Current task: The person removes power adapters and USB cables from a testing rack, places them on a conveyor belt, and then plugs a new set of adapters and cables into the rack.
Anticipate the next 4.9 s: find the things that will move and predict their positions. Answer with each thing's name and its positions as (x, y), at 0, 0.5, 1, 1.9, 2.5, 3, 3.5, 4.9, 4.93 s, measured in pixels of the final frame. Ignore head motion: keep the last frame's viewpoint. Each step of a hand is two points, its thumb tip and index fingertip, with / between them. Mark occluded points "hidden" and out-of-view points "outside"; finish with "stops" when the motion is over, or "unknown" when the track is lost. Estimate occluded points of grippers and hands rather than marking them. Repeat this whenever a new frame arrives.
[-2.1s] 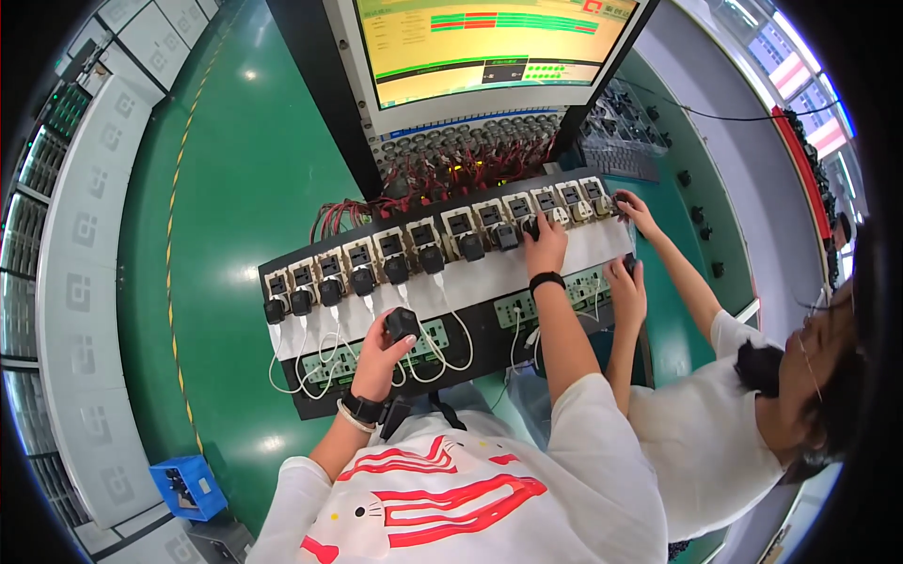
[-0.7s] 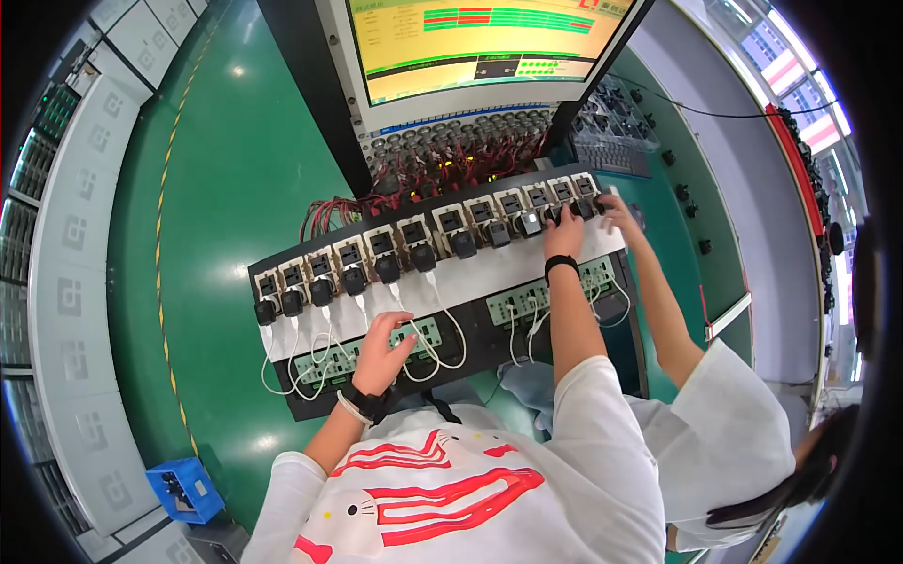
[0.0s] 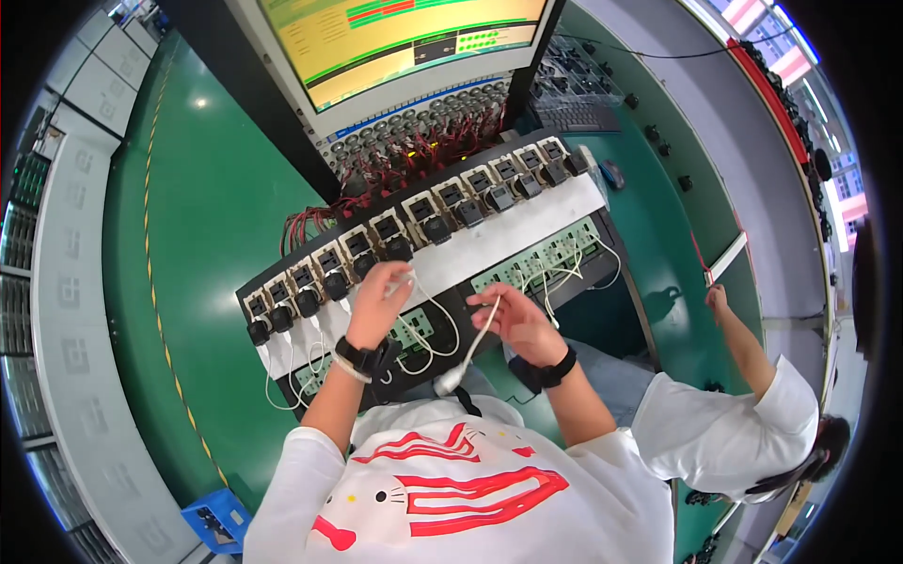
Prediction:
white USB cable: (480, 336) (499, 300) (446, 264) (453, 307) (439, 309) (449, 312) stops
white USB cable: (547, 299) (547, 299) (547, 299) (547, 299) (547, 299) (523, 292) (491, 333) (481, 241) (479, 240)
left hand: (409, 287)/(408, 272) (437, 240)/(436, 215) (434, 235)/(433, 218) (433, 234)/(432, 219) (434, 234)/(432, 219) (435, 232)/(432, 219) (469, 213)/(459, 196) (465, 216)/(462, 207) (465, 216)/(461, 206)
right hand: (504, 333)/(489, 300) (495, 253)/(486, 258) (439, 254)/(443, 259) (431, 246)/(435, 254) (440, 245)/(438, 260) (502, 315)/(504, 308) (502, 331)/(507, 320) (479, 239)/(470, 248) (478, 239)/(469, 248)

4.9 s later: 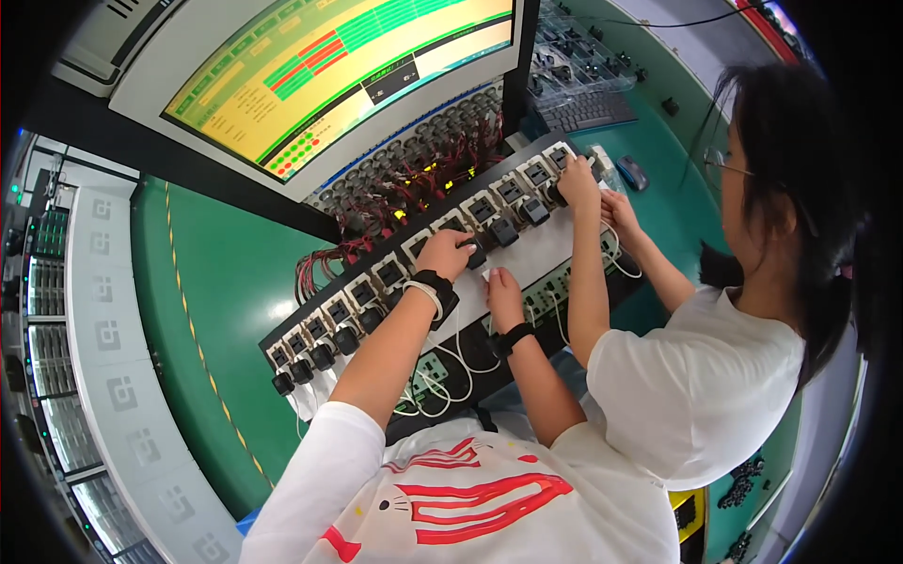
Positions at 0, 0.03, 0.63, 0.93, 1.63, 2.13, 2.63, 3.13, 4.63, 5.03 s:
black power adapter: hidden hidden hidden hidden hidden hidden hidden (440, 273) (419, 285) (380, 405)
white USB cable: (488, 279) (487, 278) (486, 270) (487, 324) stops
white USB cable: hidden hidden hidden hidden (545, 376) (521, 255) (513, 252) (520, 244) (512, 315) (512, 315)
white USB cable: (470, 369) (470, 369) (470, 369) (470, 369) (470, 369) (470, 369) (470, 369) (470, 369) (470, 369) (434, 357)
left hand: (472, 249)/(468, 236) (472, 249)/(468, 236) (473, 246)/(472, 238) (469, 245)/(467, 235) (511, 232)/(499, 213) (506, 229)/(499, 212) (507, 232)/(498, 216) (512, 229)/(500, 213) (346, 323)/(343, 301) (369, 425)/(376, 383)
right hand: (491, 269)/(483, 278) (490, 269)/(481, 278) (490, 261)/(485, 272) (528, 281)/(539, 270) (528, 349)/(536, 340) (523, 251)/(516, 262) (520, 252)/(512, 263) (519, 244)/(513, 258) (407, 299)/(427, 277) (381, 414)/(383, 396)

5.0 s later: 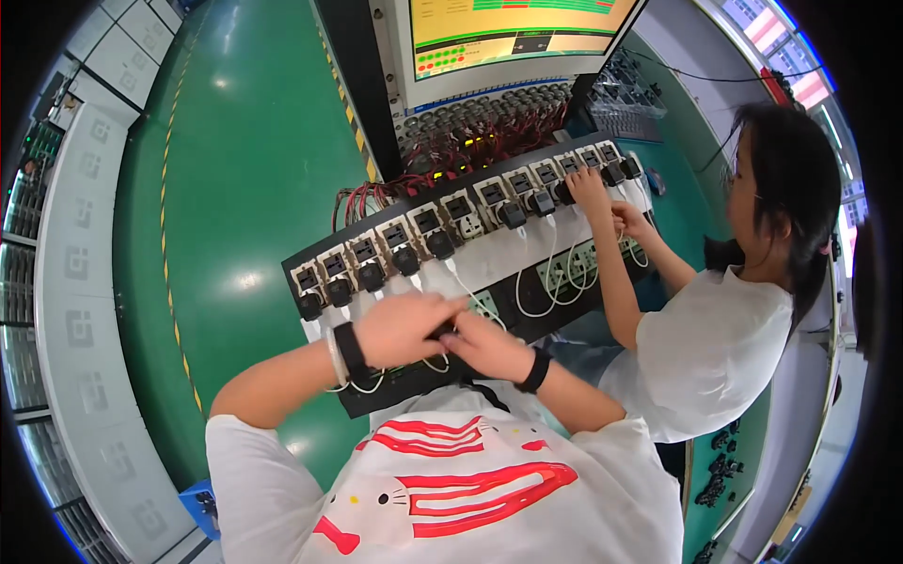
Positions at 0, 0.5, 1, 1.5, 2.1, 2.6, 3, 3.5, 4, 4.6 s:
black power adapter: (443, 330) (474, 325) (445, 381) (315, 247) (339, 255) stops
black power adapter: (439, 244) (439, 244) (439, 244) (439, 244) (426, 284) (459, 361) (459, 319) (459, 270) stops
black power adapter: (405, 261) (405, 261) (405, 261) (405, 261) (405, 261) (405, 261) (405, 261) (406, 266) (412, 320) (391, 393)
white USB cable: (480, 302) (462, 296) (496, 311) (461, 290) (520, 301) stops
white USB cable: (463, 285) (463, 285) (463, 285) (463, 285) (473, 343) (497, 325) (501, 334) (493, 331) (486, 327) (486, 327)
white USB cable: (419, 286) (419, 286) (419, 286) (419, 286) (419, 286) (419, 286) (419, 286) (433, 338) (449, 356) (469, 347)
left hand: (437, 346)/(459, 295) (469, 331)/(472, 305) (448, 390)/(442, 362) (325, 261)/(316, 246) (418, 309)/(435, 240) (466, 383)/(447, 359) (373, 254)/(353, 236) (420, 250)/(421, 227) (407, 325)/(406, 304) (390, 401)/(383, 383)
right hand: (446, 338)/(447, 320) (473, 326)/(481, 321) (457, 378)/(451, 372) (473, 284)/(477, 269) (433, 304)/(429, 265) (464, 369)/(465, 371) (523, 338)/(519, 350) (407, 287)/(423, 255) (426, 320)/(424, 309) (399, 388)/(399, 391)

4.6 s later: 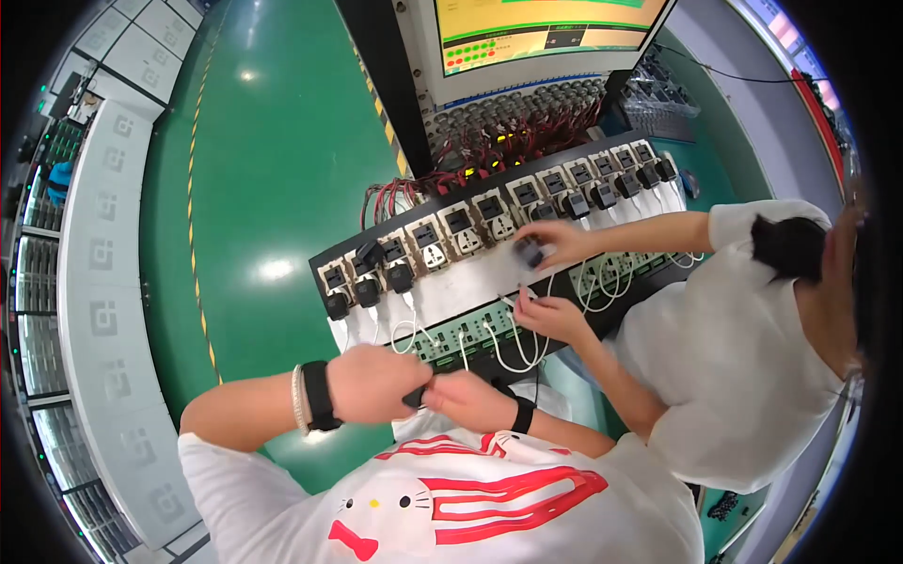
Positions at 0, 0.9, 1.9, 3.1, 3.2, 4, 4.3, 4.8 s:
black power adapter: (416, 393) (456, 277) hidden hidden hidden hidden hidden hidden
black power adapter: (401, 278) (401, 278) (408, 380) (384, 443) (330, 405) (455, 271) stops
white USB cable: (497, 355) (504, 303) (490, 359) stops
white USB cable: (415, 321) (415, 321) (457, 355) (479, 375) (490, 379) hidden hidden hidden
left hand: (414, 407)/(407, 388) (457, 291)/(455, 261) (402, 400)/(414, 354) (396, 453)/(380, 424) (360, 411)/(340, 383) (358, 359)/(354, 354) (387, 399)/(388, 395) (401, 410)/(403, 405)
right hand: (423, 393)/(424, 395) (488, 334)/(488, 331) (413, 400)/(413, 361) (509, 384)/(511, 391) (511, 349)/(514, 358) (426, 355)/(420, 347) (424, 353)/(425, 352) (424, 352)/(429, 347)

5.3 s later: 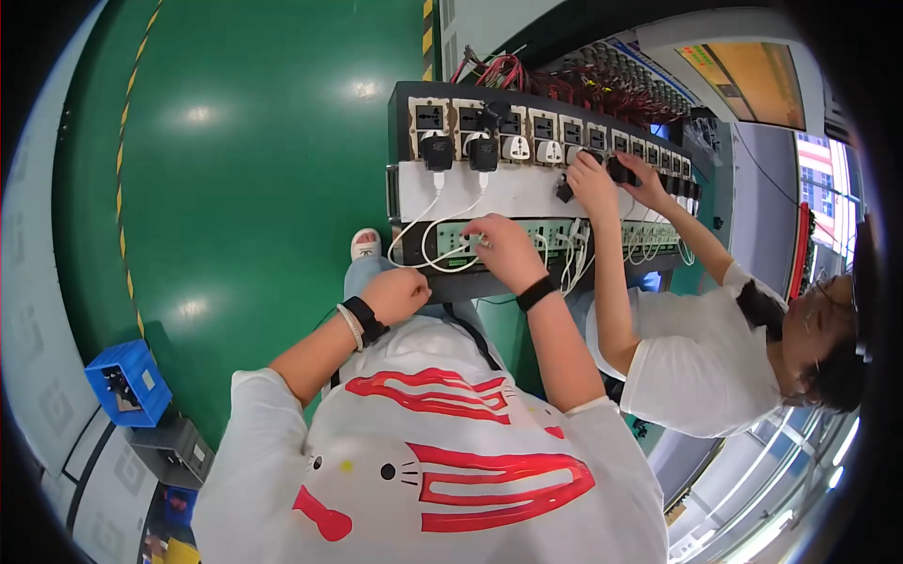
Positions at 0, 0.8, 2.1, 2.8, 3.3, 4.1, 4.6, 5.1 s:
black power adapter: (494, 116) (494, 116) (527, 152) (524, 155) stops
white USB cable: hidden hidden hidden (539, 281) (528, 279) (584, 311) (561, 240) (504, 249)
left hand: (428, 296)/(420, 295) (427, 297)/(416, 300) (392, 298)/(385, 295) (425, 300)/(418, 296) (470, 257)/(463, 255) (498, 164)/(490, 155) (511, 161)/(512, 141) (511, 163)/(514, 141)
right hand: (482, 243)/(473, 234) (461, 244)/(460, 240) (529, 150)/(532, 147) (529, 239)/(554, 226) (527, 312)/(534, 308) (583, 395)/(573, 379) (534, 236)/(526, 237) (503, 193)/(490, 204)

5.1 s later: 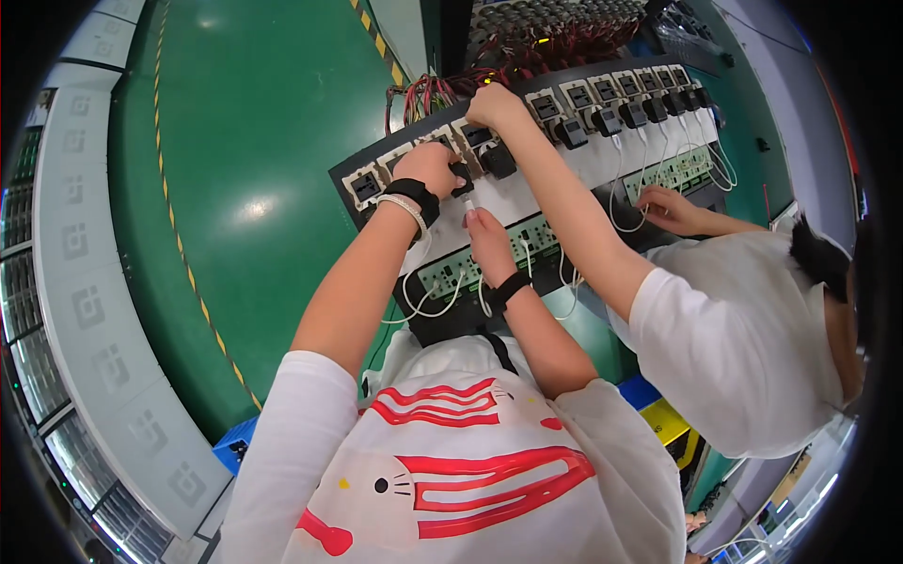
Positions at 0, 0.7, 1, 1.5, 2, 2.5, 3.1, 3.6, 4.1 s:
white USB cable: (529, 265) (529, 265) (529, 265) (529, 265) (529, 265) (529, 265) (535, 318) (514, 270) (500, 259)
white USB cable: (478, 275) (483, 267) (485, 272) (471, 271) (449, 266) (475, 256) (478, 269) stops
left hand: (459, 185)/(456, 160) (453, 186)/(452, 162) (457, 186)/(456, 162) (457, 187)/(456, 164) (456, 188)/(455, 164) (461, 183)/(458, 161) (465, 178)/(462, 158) (498, 152)/(483, 144) (494, 156)/(485, 148)
right hand: (472, 214)/(467, 229) (469, 209)/(468, 223) (480, 203)/(467, 219) (477, 206)/(463, 224) (473, 196)/(463, 208) (485, 265)/(486, 255) (574, 330)/(566, 332) (516, 238)/(504, 231) (508, 186)/(499, 199)

